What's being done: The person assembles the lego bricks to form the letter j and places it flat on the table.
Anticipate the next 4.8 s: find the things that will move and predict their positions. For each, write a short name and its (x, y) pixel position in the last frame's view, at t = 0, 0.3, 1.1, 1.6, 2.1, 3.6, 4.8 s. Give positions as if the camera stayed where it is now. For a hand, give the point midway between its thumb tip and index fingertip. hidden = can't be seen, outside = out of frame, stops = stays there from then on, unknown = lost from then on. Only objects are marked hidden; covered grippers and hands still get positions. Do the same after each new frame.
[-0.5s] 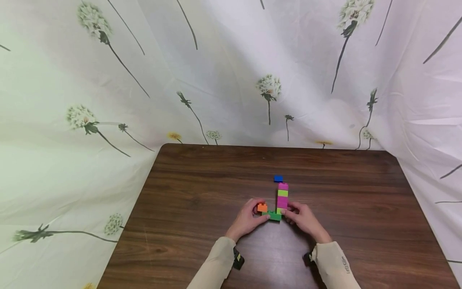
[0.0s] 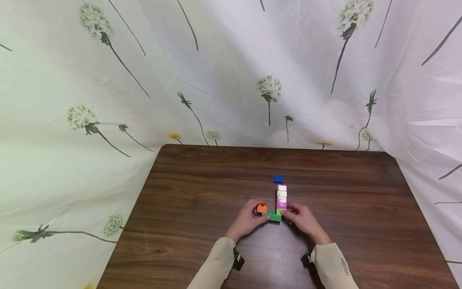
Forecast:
right hand: (274, 209) (273, 211) (275, 209) (275, 209) (275, 209) (272, 178) (273, 179)

